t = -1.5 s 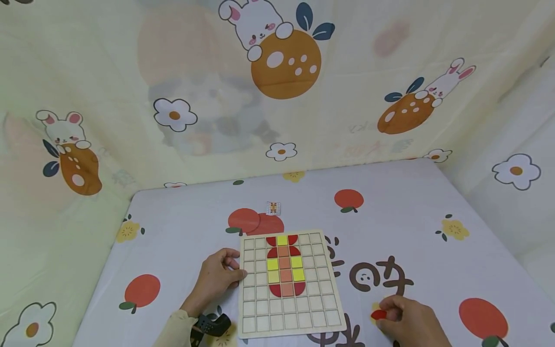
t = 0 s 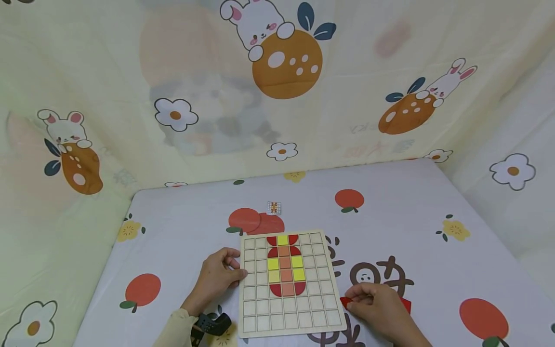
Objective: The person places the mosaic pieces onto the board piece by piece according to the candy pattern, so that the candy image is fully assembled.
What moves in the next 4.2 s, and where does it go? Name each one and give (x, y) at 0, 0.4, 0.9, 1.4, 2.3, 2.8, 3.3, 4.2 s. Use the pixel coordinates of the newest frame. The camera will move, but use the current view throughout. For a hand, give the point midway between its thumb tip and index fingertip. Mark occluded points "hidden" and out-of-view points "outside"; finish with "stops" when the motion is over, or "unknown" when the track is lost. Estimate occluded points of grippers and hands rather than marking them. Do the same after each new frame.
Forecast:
red quarter-circle mosaic piece: (346, 302) (341, 300) (313, 295) (294, 298) (282, 302) (279, 303) stops
right hand: (353, 298) (350, 294) (324, 287) (305, 289) (292, 291) (290, 293) (289, 294) (286, 297)

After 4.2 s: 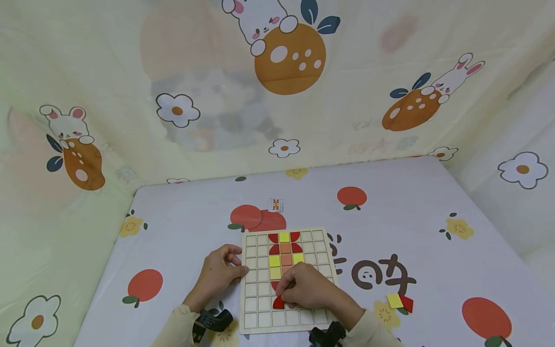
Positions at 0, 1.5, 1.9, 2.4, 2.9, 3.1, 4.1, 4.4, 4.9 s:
yellow square mosaic piece: (395, 301) (395, 301) (395, 301) (395, 301) (395, 300) (394, 300) (378, 295) (365, 291) (358, 287)
right hand: (288, 294) (293, 289) (330, 282) (387, 287) (400, 294) (398, 296) (382, 289) (370, 288) (363, 281)

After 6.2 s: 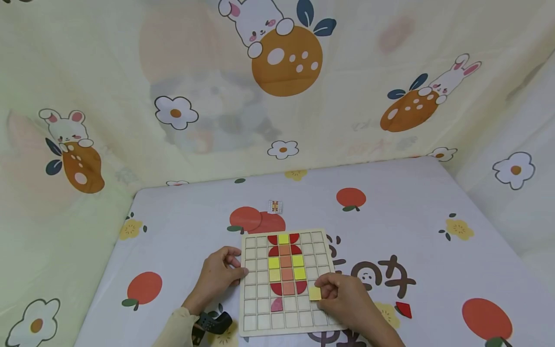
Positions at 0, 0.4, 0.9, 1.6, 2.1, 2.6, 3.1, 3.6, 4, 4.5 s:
yellow square mosaic piece: (315, 294) (300, 299) (294, 302) stops
right hand: (323, 292) (310, 298) (304, 301) stops

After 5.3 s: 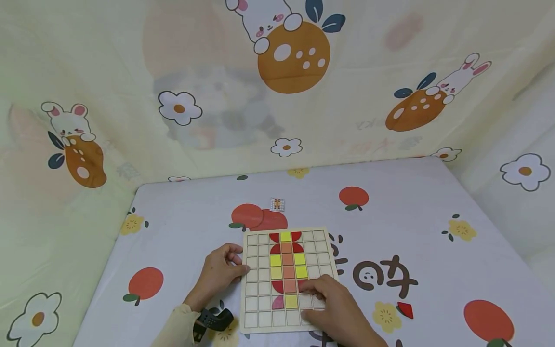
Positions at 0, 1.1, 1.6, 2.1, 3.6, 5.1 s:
red quarter-circle mosaic piece: (405, 309) (404, 308) (404, 309) (404, 309) (374, 294) (369, 291)
right hand: (308, 298) (404, 295) (407, 304) (404, 307) (379, 290) (373, 286)

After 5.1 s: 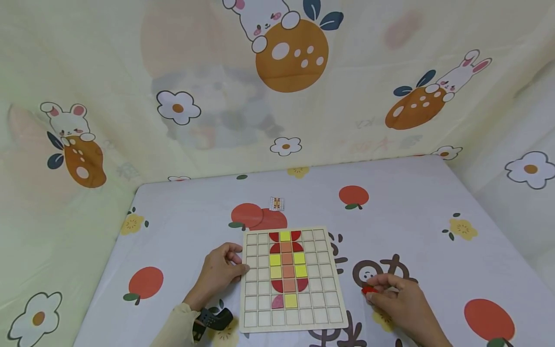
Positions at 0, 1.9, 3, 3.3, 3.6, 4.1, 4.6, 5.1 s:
red quarter-circle mosaic piece: (369, 290) (362, 299) (357, 302) (347, 296) (334, 295) (317, 296) (308, 298) (305, 298)
right hand: (373, 286) (369, 293) (363, 296) (354, 290) (341, 289) (325, 291) (317, 293) (314, 294)

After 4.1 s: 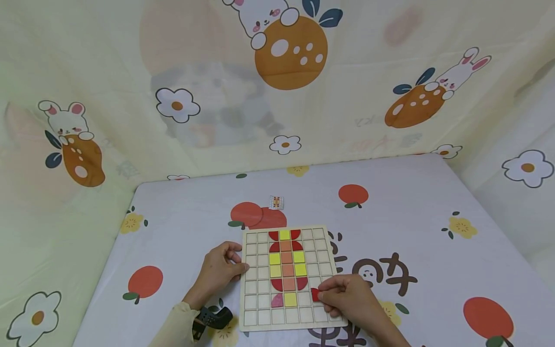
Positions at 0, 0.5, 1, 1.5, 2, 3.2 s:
red quarter-circle mosaic piece: (317, 295) (308, 296) (304, 297) stops
right hand: (325, 290) (317, 291) (314, 293) (312, 294) (312, 297) (313, 299)

